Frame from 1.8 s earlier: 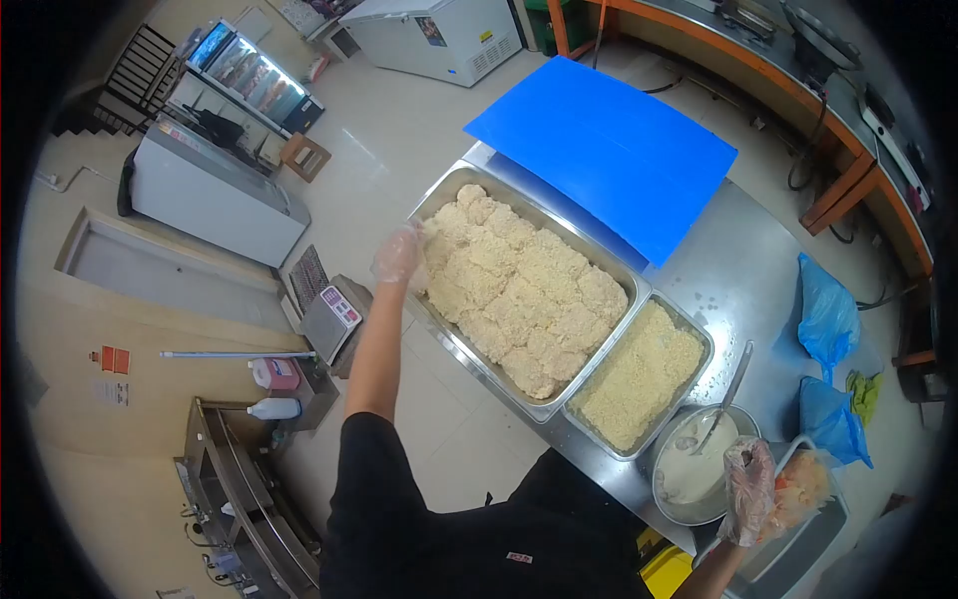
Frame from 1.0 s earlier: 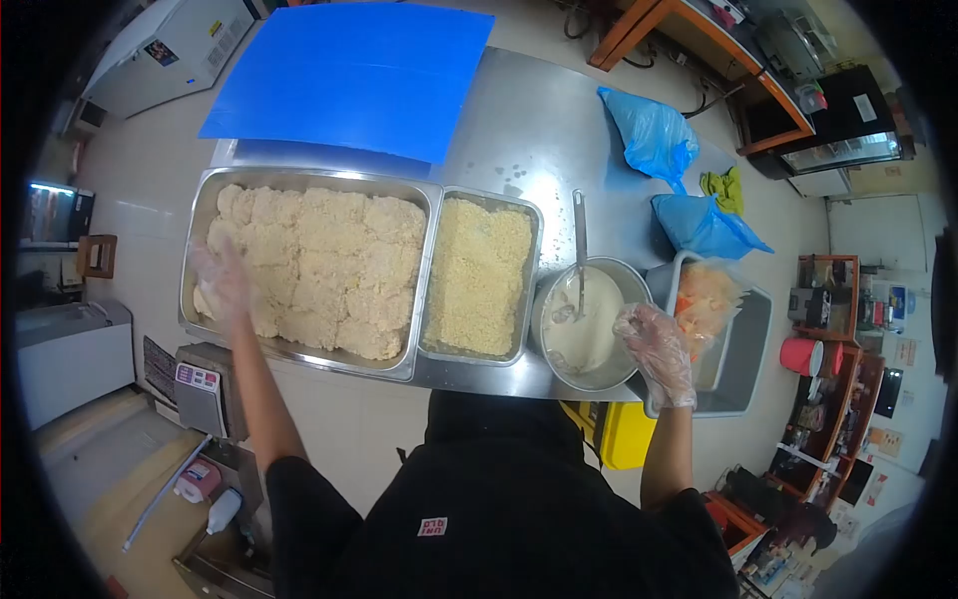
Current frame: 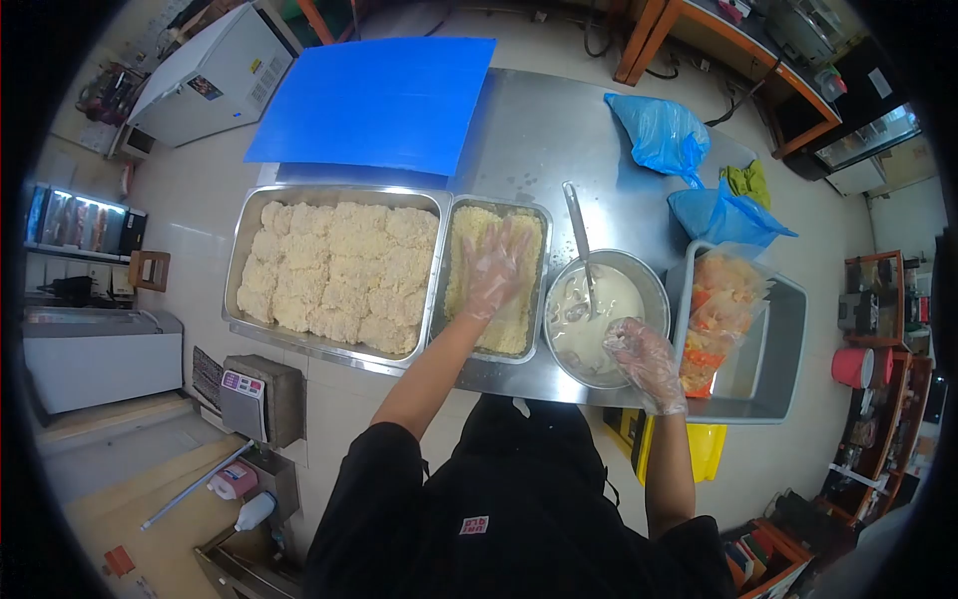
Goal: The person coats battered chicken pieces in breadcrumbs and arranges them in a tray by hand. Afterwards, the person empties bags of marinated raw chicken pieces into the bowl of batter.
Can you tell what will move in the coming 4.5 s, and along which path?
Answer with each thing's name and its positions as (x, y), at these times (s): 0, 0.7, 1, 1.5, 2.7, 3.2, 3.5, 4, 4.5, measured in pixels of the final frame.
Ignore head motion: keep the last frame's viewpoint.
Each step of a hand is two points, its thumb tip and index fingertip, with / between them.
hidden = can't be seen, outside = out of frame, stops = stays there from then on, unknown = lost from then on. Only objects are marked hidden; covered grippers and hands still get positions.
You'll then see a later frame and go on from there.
left hand: (524, 265)/(528, 231) (512, 302)/(496, 261) (522, 301)/(520, 261) (507, 316)/(499, 295) (504, 286)/(494, 282) (462, 257)/(466, 241) (449, 234)/(446, 212) (738, 502)/(735, 494) (753, 509)/(758, 490)
right hand: (612, 346)/(616, 332) (610, 330)/(622, 315) (612, 328)/(624, 313) (611, 327)/(621, 313) (603, 332)/(611, 314) (601, 332)/(610, 316) (602, 330)/(610, 314) (602, 358)/(608, 340) (605, 331)/(603, 309)

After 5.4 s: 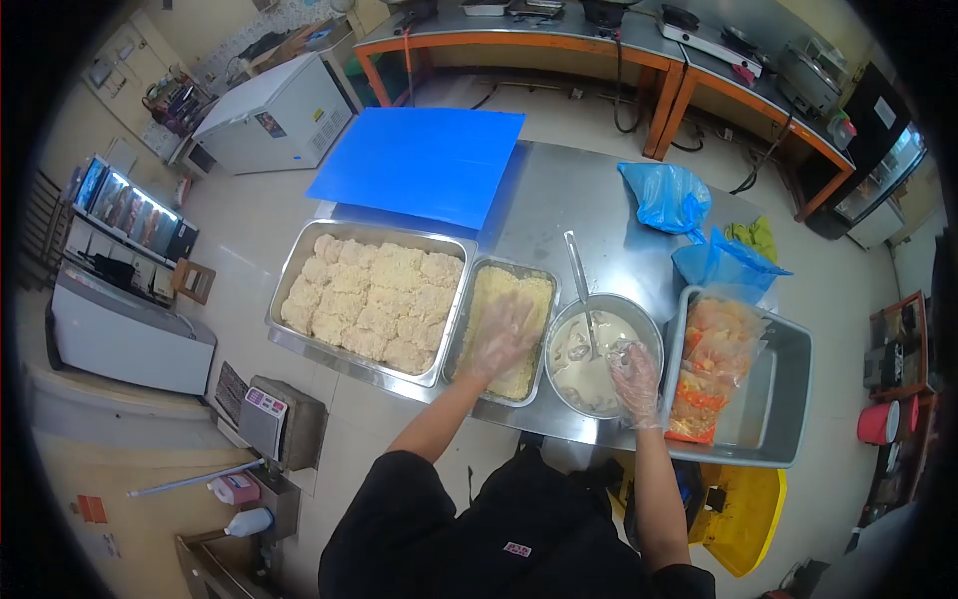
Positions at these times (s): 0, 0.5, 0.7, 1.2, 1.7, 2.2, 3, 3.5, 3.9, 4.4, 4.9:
left hand: (537, 334)/(523, 299) (520, 303)/(504, 275) (540, 346)/(538, 314) (504, 370)/(495, 330) (509, 375)/(499, 342) (533, 363)/(538, 331) (500, 317)/(503, 312) (729, 493)/(728, 489) (710, 557)/(711, 545) (762, 490)/(766, 470) (494, 343)/(497, 334)
right hand: (612, 362)/(623, 348) (615, 362)/(627, 347) (613, 363)/(625, 349) (613, 364)/(626, 349) (613, 361)/(622, 347) (611, 361)/(621, 349) (612, 361)/(620, 349) (607, 374)/(620, 354) (659, 431)/(674, 411) (636, 399)/(640, 378) (614, 359)/(619, 345)

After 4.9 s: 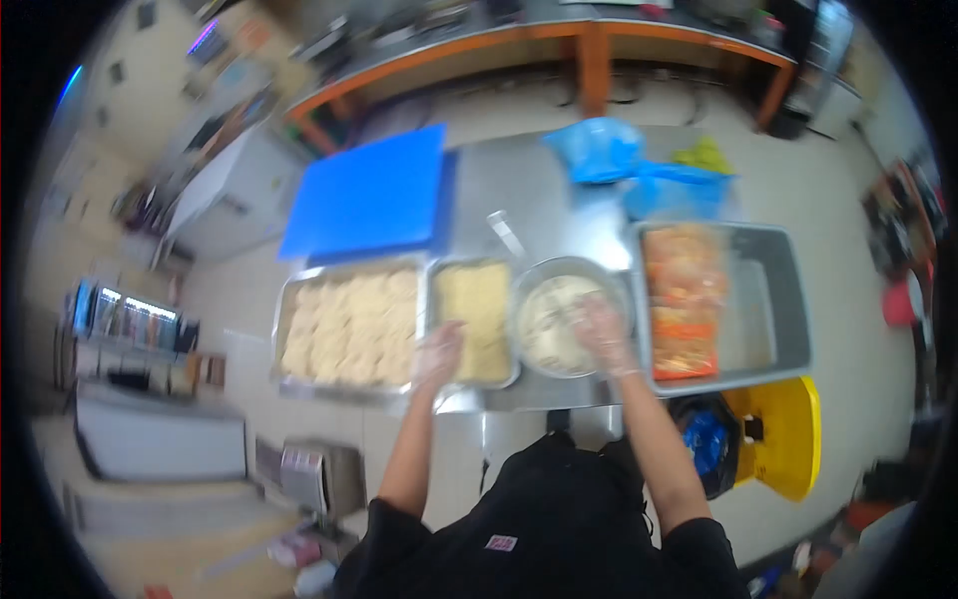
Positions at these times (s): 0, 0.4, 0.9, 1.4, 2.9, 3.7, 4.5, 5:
left hand: (457, 336)/(459, 327) (489, 339)/(478, 319) (502, 351)/(501, 340) (477, 322)/(480, 315) (492, 321)/(473, 294) (466, 354)/(450, 333) stops
right hand: (574, 317)/(575, 302) (572, 315)/(575, 302) (574, 320)/(576, 303) (563, 328)/(560, 314) (578, 313)/(584, 300) (541, 320)/(545, 320) (558, 310)/(560, 309) (548, 324)/(557, 309)

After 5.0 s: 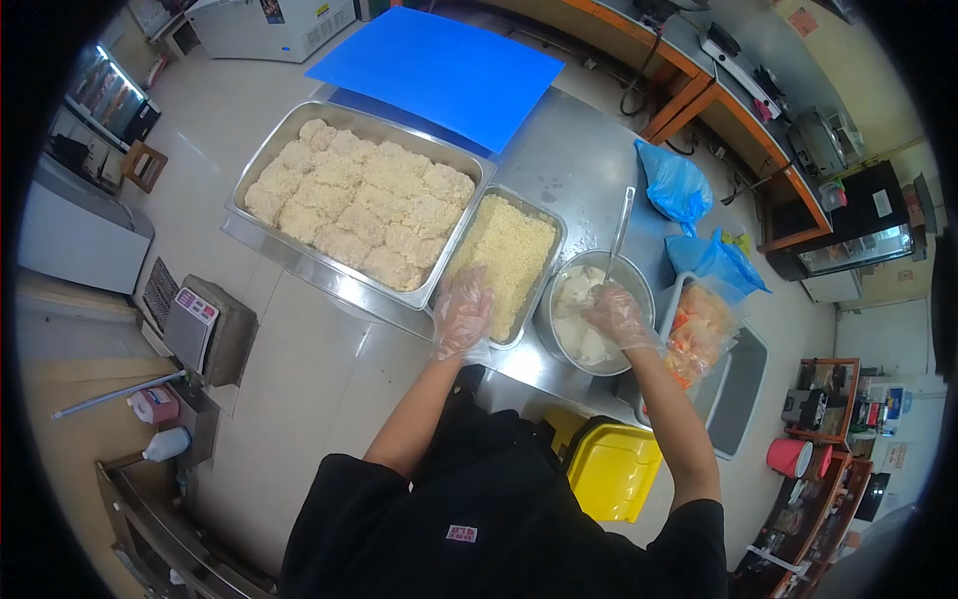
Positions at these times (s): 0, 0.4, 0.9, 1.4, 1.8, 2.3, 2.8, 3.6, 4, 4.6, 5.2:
chicken drumstick: hidden (592, 320) (585, 314) (594, 308) (600, 312) (610, 316) (621, 311) (619, 324) (616, 318) (615, 311) (623, 309)
left hand: (488, 290)/(482, 268) (489, 292)/(483, 268) (488, 292)/(483, 270) (488, 291)/(486, 271) (489, 294)/(485, 273) (515, 270)/(511, 239) (509, 298)/(496, 262) (516, 235)/(508, 203) (529, 282)/(526, 246) (484, 305)/(475, 266) (486, 300)/(474, 264)
right hand: (583, 310)/(595, 300) (583, 319)/(593, 306) (581, 316)/(582, 303) (618, 311)/(615, 293) (623, 316)/(622, 303) (638, 325)/(638, 305) (652, 318)/(655, 306) (651, 330)/(656, 317) (648, 323)/(656, 307) (644, 317)/(649, 301) (649, 312)/(655, 297)

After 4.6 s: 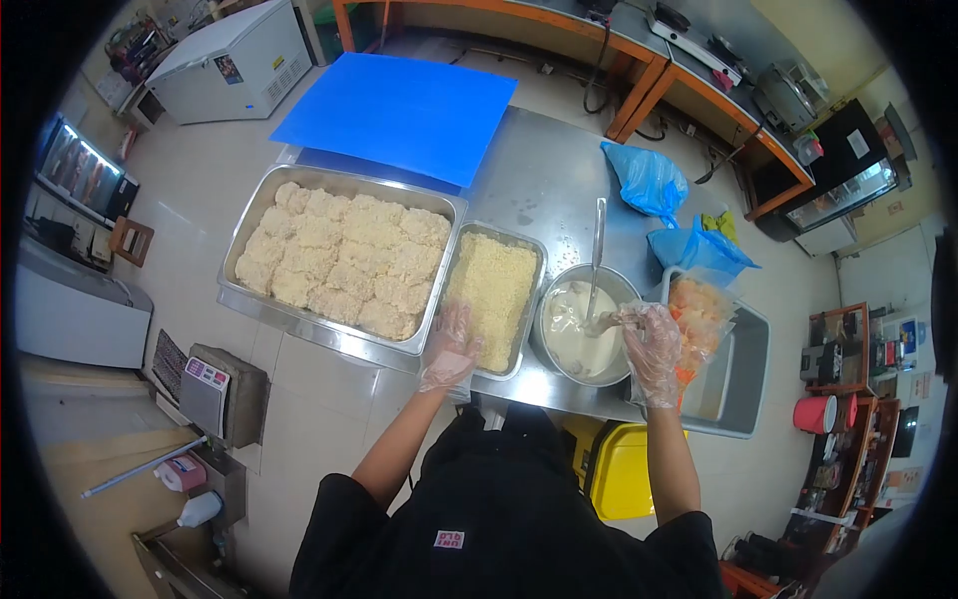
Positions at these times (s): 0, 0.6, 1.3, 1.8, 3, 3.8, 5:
chicken drumstick: (605, 322) (611, 319) (607, 319) (598, 311) (590, 299) (486, 276) (486, 276)
left hand: (478, 338)/(464, 303) (479, 334)/(462, 301) (480, 334)/(461, 302) (478, 333)/(460, 302) (479, 334)/(456, 301) (503, 350)/(456, 307) (487, 286)/(472, 268)
right hand: (631, 326)/(632, 311) (634, 322)/(636, 307) (633, 319)/(630, 306) (630, 316)/(631, 300) (614, 293)/(613, 280) (568, 300)/(568, 279) (594, 306)/(592, 286)

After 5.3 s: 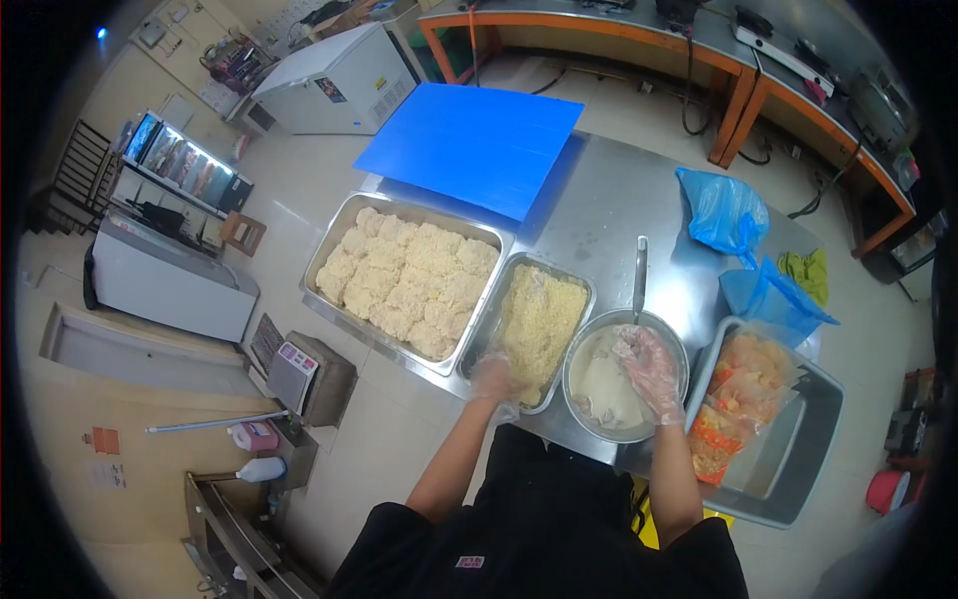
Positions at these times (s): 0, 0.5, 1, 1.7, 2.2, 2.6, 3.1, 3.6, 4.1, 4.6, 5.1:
left hand: (521, 375)/(508, 347) (527, 335)/(521, 321) (564, 301)/(537, 268) (531, 375)/(515, 359) (519, 345)/(501, 325) (549, 311)/(528, 281) (541, 357)/(536, 311) (532, 338)/(535, 312) (543, 328)/(554, 294) (547, 328)/(546, 313) (556, 324)/(544, 290)

